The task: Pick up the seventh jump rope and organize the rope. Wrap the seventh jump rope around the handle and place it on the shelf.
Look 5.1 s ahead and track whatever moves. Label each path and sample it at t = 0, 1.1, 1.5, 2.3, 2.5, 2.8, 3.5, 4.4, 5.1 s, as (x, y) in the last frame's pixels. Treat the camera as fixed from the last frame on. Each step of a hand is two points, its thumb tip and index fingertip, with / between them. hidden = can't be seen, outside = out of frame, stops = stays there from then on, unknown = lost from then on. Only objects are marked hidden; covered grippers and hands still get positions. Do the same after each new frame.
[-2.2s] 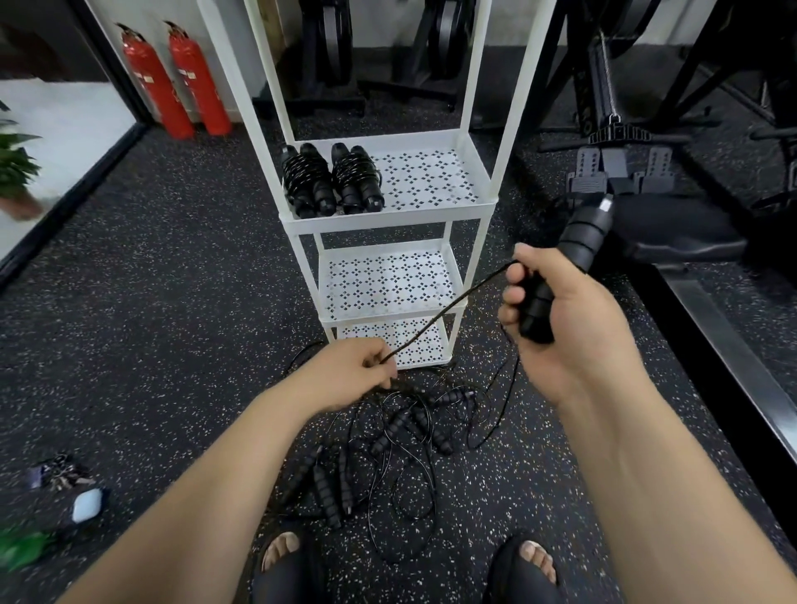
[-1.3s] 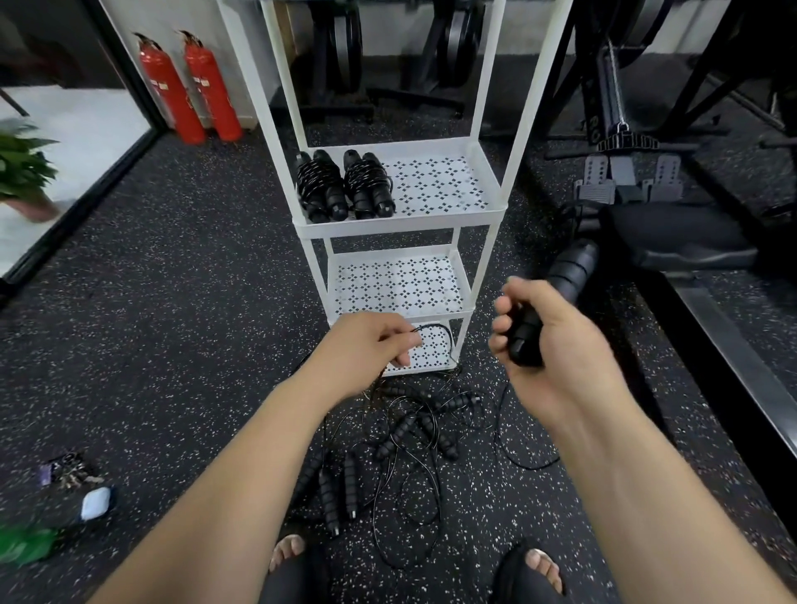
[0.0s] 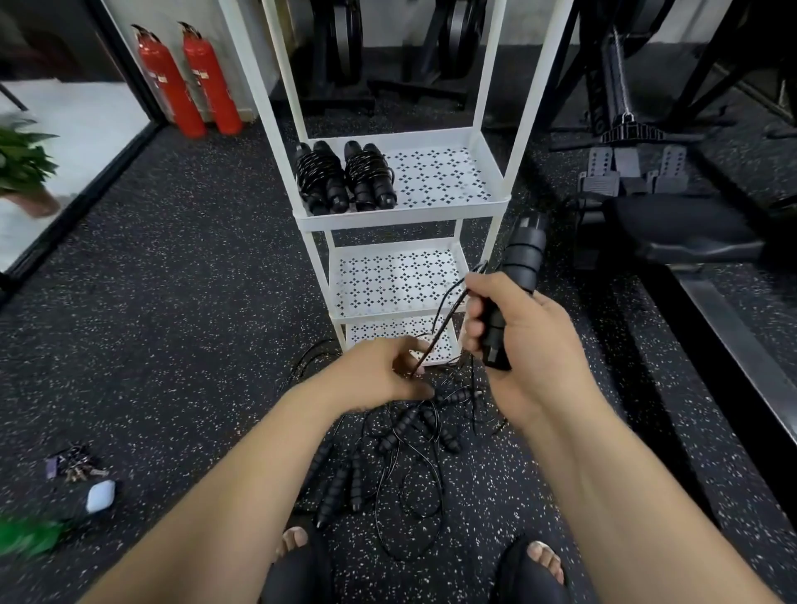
black jump rope with foam handles: (513, 284) (585, 273) (536, 282) (474, 279) (501, 268) (541, 250) (560, 265) (425, 303) (424, 299)
left hand: (437, 396)/(433, 353) (414, 402)/(413, 404) (433, 328)/(438, 339) (414, 279)/(428, 303) (445, 358)/(449, 357) (479, 425)/(471, 368) (482, 408)/(461, 398) (438, 273)/(428, 276) (437, 280)/(437, 275)
right hand: (463, 285)/(477, 290) (534, 255)/(542, 261) (483, 280)/(493, 280) (425, 297)/(434, 302) (446, 278)/(463, 285) (482, 260)/(501, 268) (511, 255)/(518, 255) (454, 273)/(439, 281) (441, 273)/(430, 258)

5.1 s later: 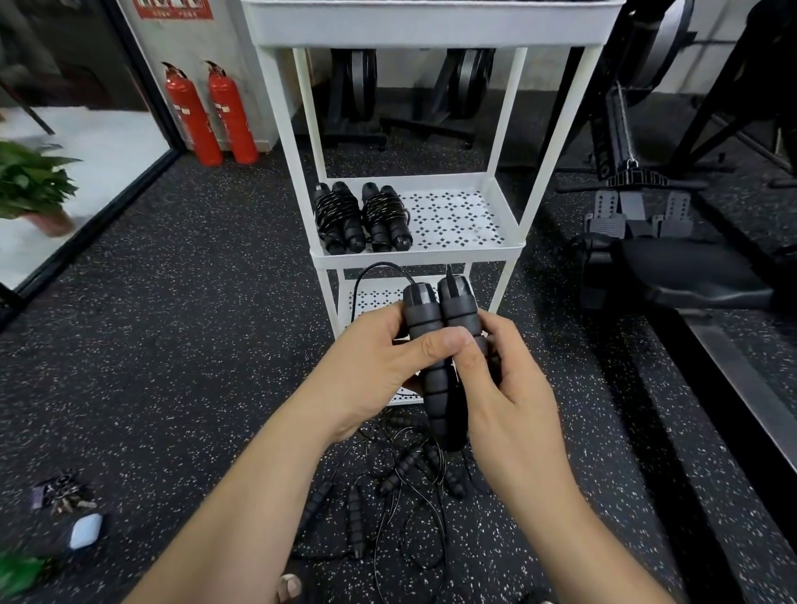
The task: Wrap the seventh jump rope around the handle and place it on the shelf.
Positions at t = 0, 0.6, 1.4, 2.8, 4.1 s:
black jump rope with foam handles: (446, 352) (435, 342) (495, 390) (474, 324) (478, 337)
left hand: (460, 334)/(457, 327) (449, 312)/(421, 347) (419, 392)/(441, 385) (453, 402)/(468, 416) (452, 355)/(433, 395)
right hand: (465, 330)/(453, 312) (419, 409)/(439, 306) (541, 435)/(478, 362) (473, 395)/(466, 340) (498, 419)/(501, 351)

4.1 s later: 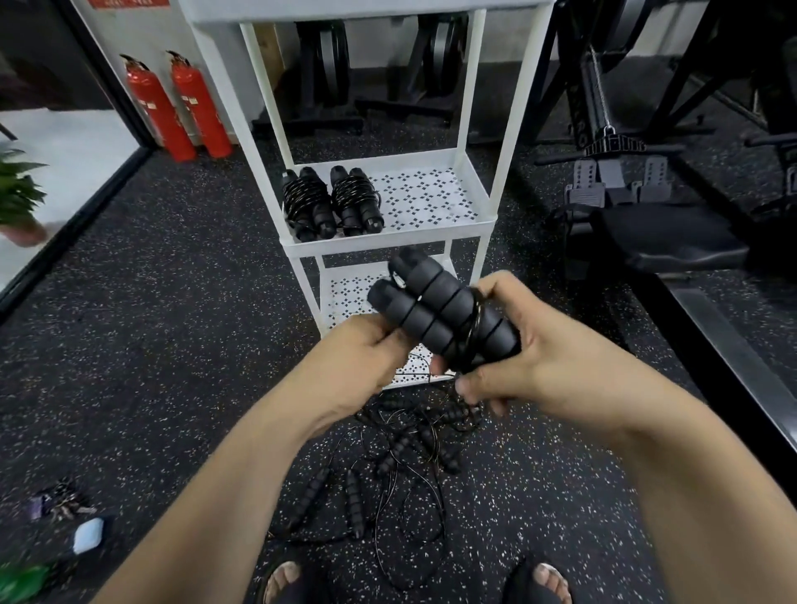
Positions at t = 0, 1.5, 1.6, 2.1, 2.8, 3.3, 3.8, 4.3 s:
black jump rope with foam handles: (445, 313) (461, 298) (469, 293) (444, 374) (457, 291) (463, 321) (420, 400) (457, 290)
left hand: (422, 333)/(404, 374) (427, 324)/(441, 341) (434, 328)/(435, 348) (435, 342)/(414, 352) (423, 310)/(437, 337) (452, 362)/(431, 386) (412, 332)/(398, 333) (424, 327)/(441, 356)
right hand: (466, 392)/(466, 324) (472, 371)/(471, 312) (481, 364)/(480, 306) (490, 425)/(462, 376) (461, 364)/(459, 309) (488, 376)/(480, 336) (477, 458)/(447, 413) (452, 356)/(462, 313)

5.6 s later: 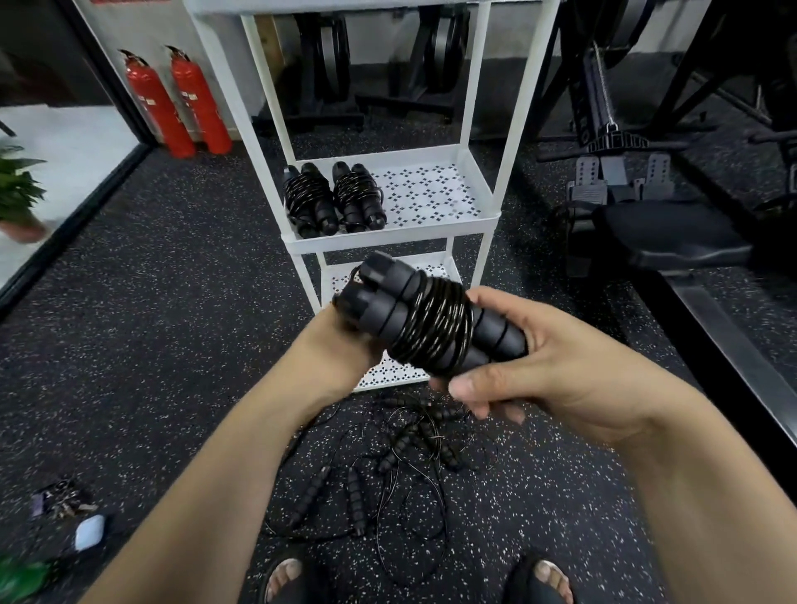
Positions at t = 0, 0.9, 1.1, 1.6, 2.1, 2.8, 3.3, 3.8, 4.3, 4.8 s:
black jump rope with foam handles: (431, 323) (457, 327) (433, 385) (413, 373) (453, 262) (464, 260) (462, 263) (446, 276) (427, 227) (394, 239)
left hand: (380, 336)/(389, 353) (461, 369)/(443, 387) (445, 360)/(425, 359) (392, 329)/(399, 341) (438, 314)/(438, 298) (461, 341)/(466, 337) (443, 327)/(439, 318) (406, 290)/(408, 284) (384, 267)/(402, 273) (357, 276)/(363, 275)
right hand: (459, 398)/(446, 342) (463, 377)/(480, 328) (459, 433)/(453, 376) (455, 443)/(433, 372) (463, 304)/(469, 285) (474, 297)/(487, 278) (454, 304)/(487, 284) (443, 313)/(473, 301) (426, 256)/(454, 243) (394, 285)/(422, 239)

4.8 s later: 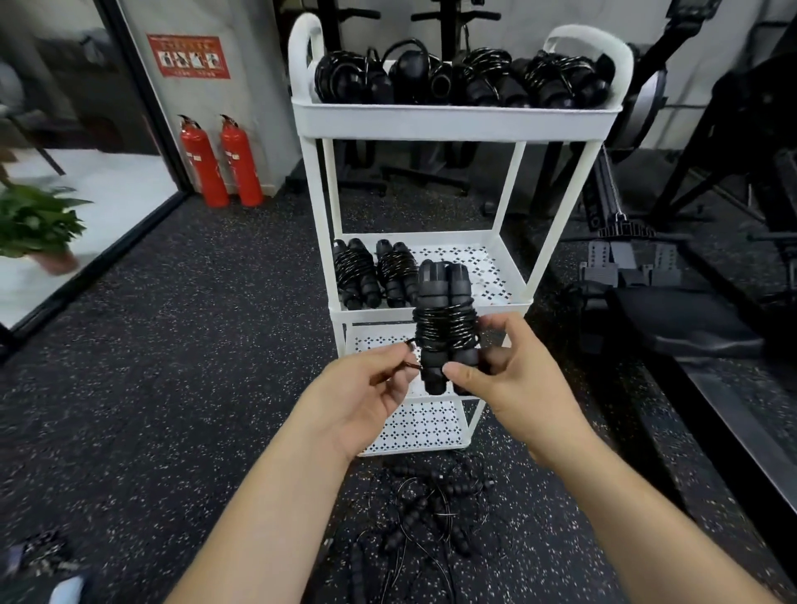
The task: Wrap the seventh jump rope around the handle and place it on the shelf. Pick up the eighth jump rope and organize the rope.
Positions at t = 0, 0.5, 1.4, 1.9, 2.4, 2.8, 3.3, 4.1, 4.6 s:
black jump rope with foam handles: (446, 326) (435, 339) (434, 281) (443, 260) (443, 269) (439, 263) (451, 242) (521, 316) (500, 342)
left hand: (407, 357)/(414, 357) (395, 342)/(399, 329) (365, 309)/(388, 302) (350, 330)/(367, 322) (364, 338)/(378, 331) (370, 346)/(387, 335) (367, 332)/(381, 321) (450, 367)/(462, 371) (436, 331)/(422, 343)
right hand: (444, 370)/(472, 328) (438, 380)/(454, 344) (445, 313)/(457, 298) (454, 267)/(464, 272) (461, 288)/(471, 288) (425, 270)/(461, 279) (457, 241)/(465, 243) (526, 337)/(512, 337) (500, 375)/(497, 362)

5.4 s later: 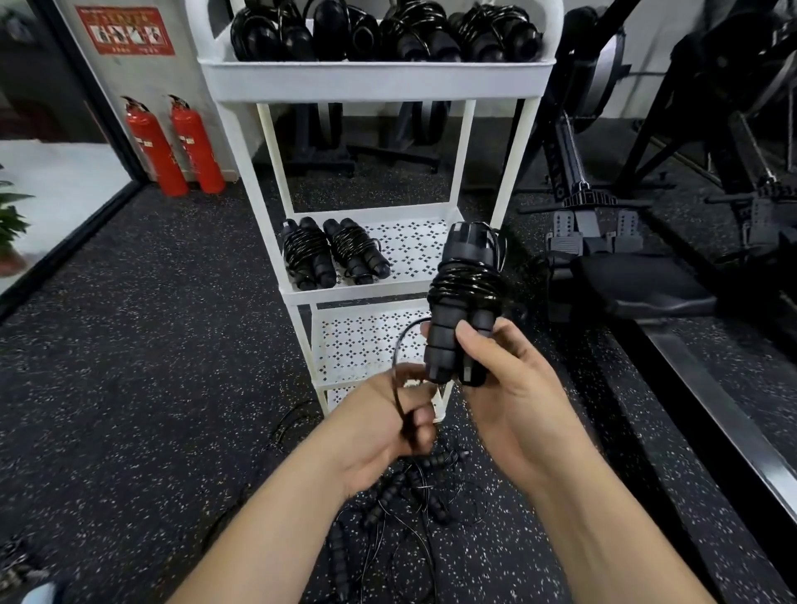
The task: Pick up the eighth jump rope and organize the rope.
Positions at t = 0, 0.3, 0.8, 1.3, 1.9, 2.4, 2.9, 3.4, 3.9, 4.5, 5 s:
black jump rope with foam handles: (466, 295) (456, 323) (413, 357) (404, 373) (458, 327) (465, 337) (453, 344) (497, 340) (518, 335) (531, 343) (508, 331)
left hand: (435, 392)/(441, 385) (372, 361)/(382, 344) (385, 340)/(426, 321) (423, 359)/(454, 359) (429, 367)/(439, 377) (438, 388)/(439, 402) (408, 355)/(414, 382) (422, 362)/(436, 356) (450, 378)/(455, 344) (464, 389)/(455, 362) (464, 369)/(459, 351)
right hand: (462, 333)/(462, 320) (463, 347)/(462, 350) (431, 384)/(397, 392) (426, 398)/(399, 403) (481, 342)/(483, 332) (480, 351)/(495, 328) (460, 368)/(478, 313) (463, 356)/(478, 335) (476, 342)/(490, 326) (489, 338)/(500, 328) (465, 326)/(503, 307)

